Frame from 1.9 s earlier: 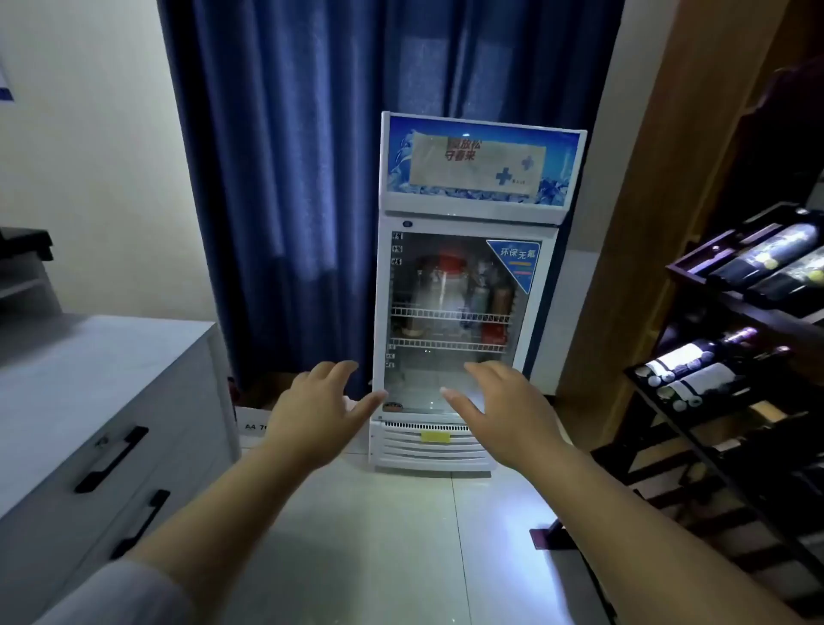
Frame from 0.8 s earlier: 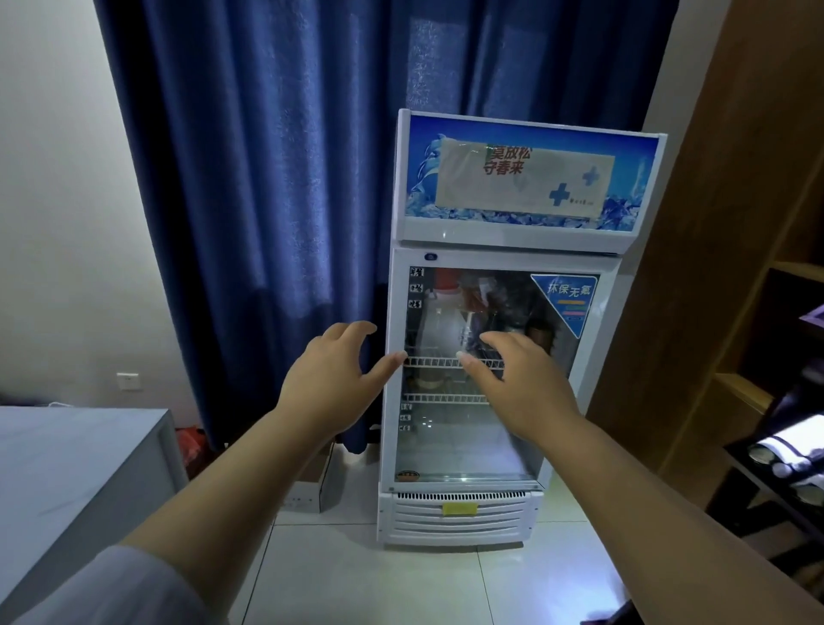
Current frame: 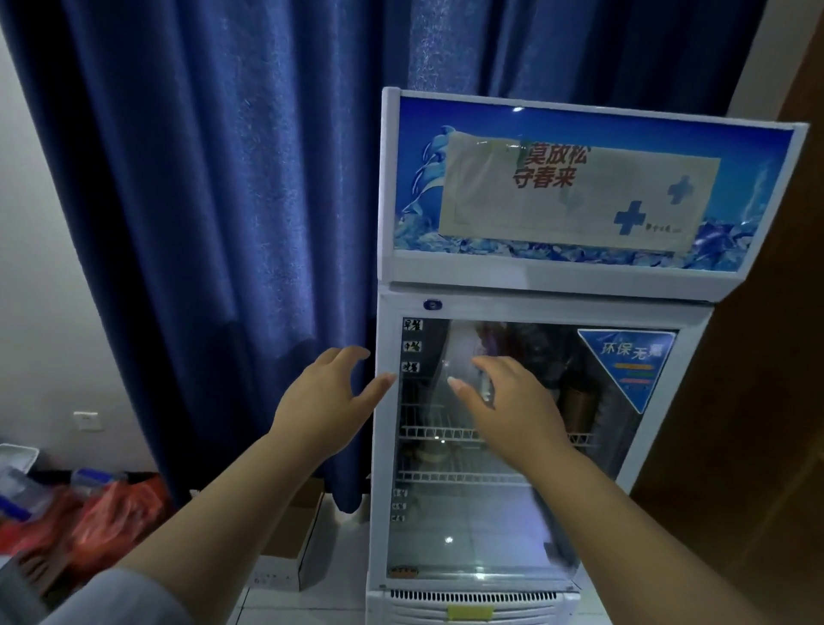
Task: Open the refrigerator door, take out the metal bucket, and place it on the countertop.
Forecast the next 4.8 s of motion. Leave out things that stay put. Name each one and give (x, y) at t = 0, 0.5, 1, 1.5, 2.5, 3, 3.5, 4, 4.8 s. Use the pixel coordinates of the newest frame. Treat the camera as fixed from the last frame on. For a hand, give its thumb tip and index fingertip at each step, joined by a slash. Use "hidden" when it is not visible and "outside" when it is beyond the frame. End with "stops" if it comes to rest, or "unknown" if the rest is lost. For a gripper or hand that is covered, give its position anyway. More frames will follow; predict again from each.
glass refrigerator door with white frame: (510, 457) (510, 457) (506, 452) (503, 452) (516, 506) (587, 593) outside outside outside
left hand: (394, 369)/(368, 341) (381, 327)/(365, 314) (386, 295)/(382, 279) (384, 292)/(385, 287) (419, 367)/(438, 363) (604, 512)/(627, 495) outside outside outside
right hand: (454, 376)/(469, 353) (417, 348)/(430, 325) (397, 328)/(413, 309) (393, 319)/(415, 299) (452, 385)/(463, 368) (665, 512)/(642, 477) outside outside outside

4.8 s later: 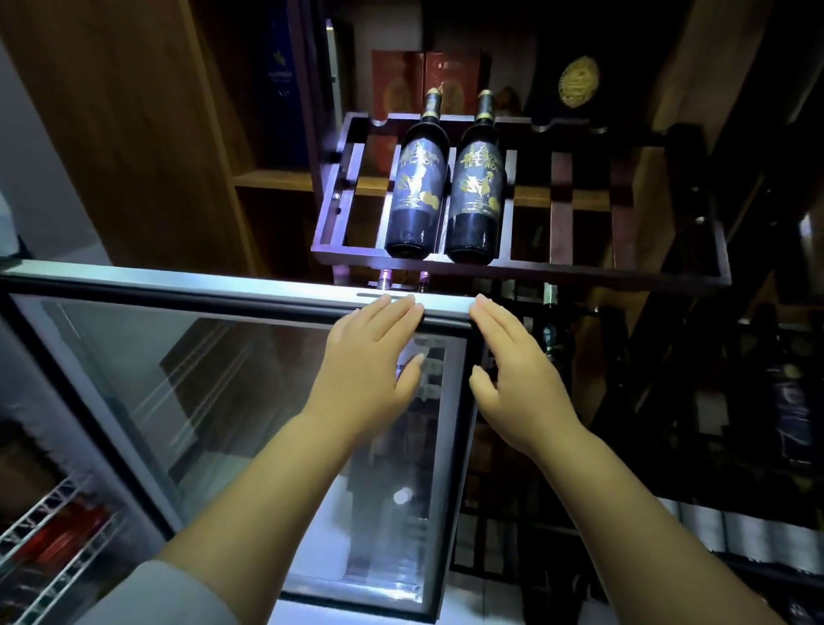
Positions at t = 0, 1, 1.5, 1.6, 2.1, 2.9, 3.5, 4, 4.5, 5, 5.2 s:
glass refrigerator door with white frame: (286, 457) (301, 391) stops
left hand: (420, 353)/(415, 314) (356, 410)/(345, 391) (166, 571)/(148, 553) (106, 608)/(91, 589) outside outside outside outside outside outside outside
right hand: (480, 364)/(470, 299) (424, 400)/(408, 381) (270, 503)/(257, 488) (225, 522)/(214, 510) outside outside outside outside outside outside outside

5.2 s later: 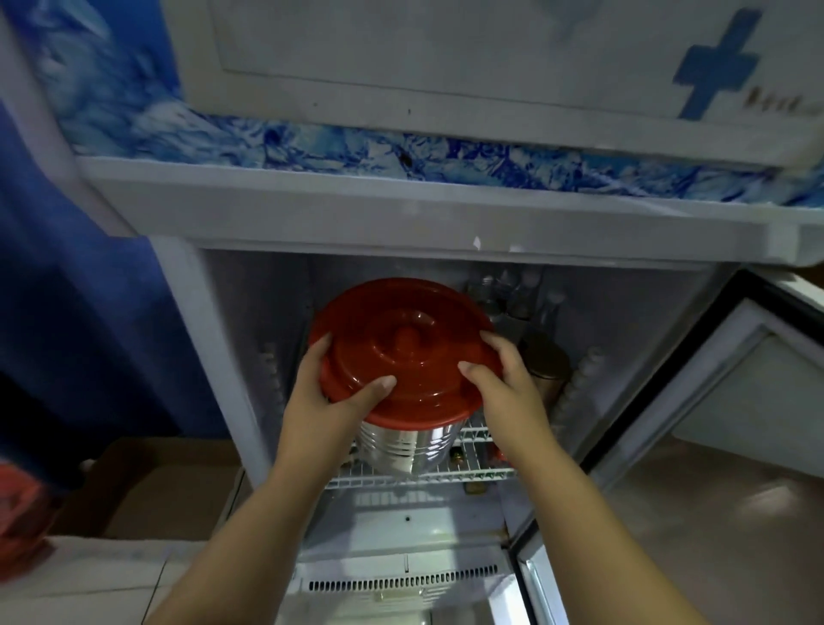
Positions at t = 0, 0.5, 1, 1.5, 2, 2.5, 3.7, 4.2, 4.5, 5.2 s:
metal bucket with red lid: (406, 374) (359, 468) (243, 620) outside hidden hidden hidden hidden hidden hidden
left hand: (391, 378)/(335, 325) (302, 514)/(236, 411) outside unknown
right hand: (463, 358)/(477, 325) (425, 469)/(451, 411) outside/(343, 545) outside unknown

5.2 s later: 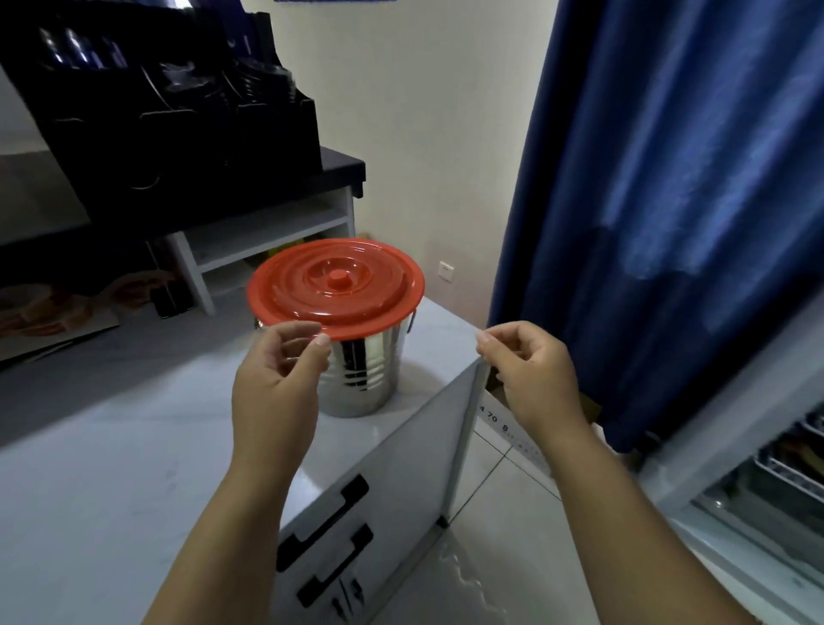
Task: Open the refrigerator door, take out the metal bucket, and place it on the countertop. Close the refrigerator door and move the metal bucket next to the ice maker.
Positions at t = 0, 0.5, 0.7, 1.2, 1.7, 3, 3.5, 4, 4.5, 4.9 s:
left hand: (322, 335)/(326, 327) (534, 366)/(541, 361) (665, 393)/(672, 387) outside outside unknown
right hand: (482, 332)/(479, 340) (661, 387)/(656, 395) (793, 427)/(796, 440) outside outside unknown

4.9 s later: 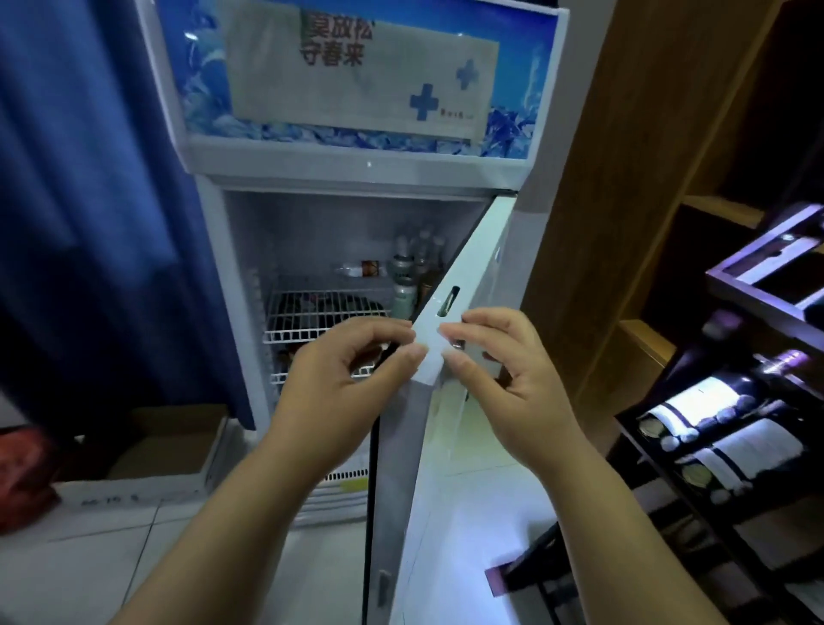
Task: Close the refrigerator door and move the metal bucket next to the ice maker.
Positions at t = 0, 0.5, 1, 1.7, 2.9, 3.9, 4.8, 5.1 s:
glass refrigerator door with white frame: (438, 432) (301, 366) (233, 316) (266, 273) (301, 254) (245, 282) hidden hidden
left hand: (420, 349)/(422, 335) (277, 306)/(273, 285) (194, 260)/(201, 233) (185, 223)/(187, 197) (219, 216)/(215, 192) (4, 316)/(5, 310) outside unknown
right hand: (448, 351)/(437, 328) (313, 302)/(307, 271) (246, 261)/(249, 228) (224, 237)/(238, 198) (240, 221)/(243, 189) (65, 290)/(70, 291) outside outside

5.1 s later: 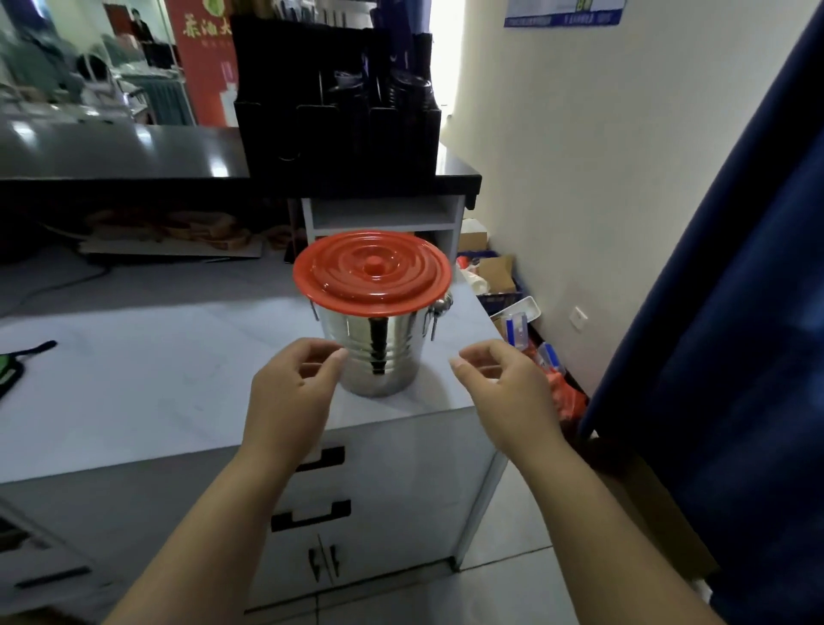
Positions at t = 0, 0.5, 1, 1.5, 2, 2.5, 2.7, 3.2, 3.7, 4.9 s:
metal bucket with red lid: (375, 312) (375, 312) (374, 320) (365, 307) (288, 294) (141, 361) (38, 406) outside outside outside
left hand: (341, 350)/(350, 350) (306, 264)/(300, 256) (328, 259)/(319, 243) (325, 267)/(301, 244) (236, 263)/(205, 237) (0, 353)/outside outside unknown
right hand: (456, 357)/(458, 358) (426, 272)/(437, 260) (421, 263)/(436, 248) (417, 260)/(423, 238) (350, 245)/(348, 218) (180, 287)/(177, 255) (60, 326)/(60, 288) outside outside unknown

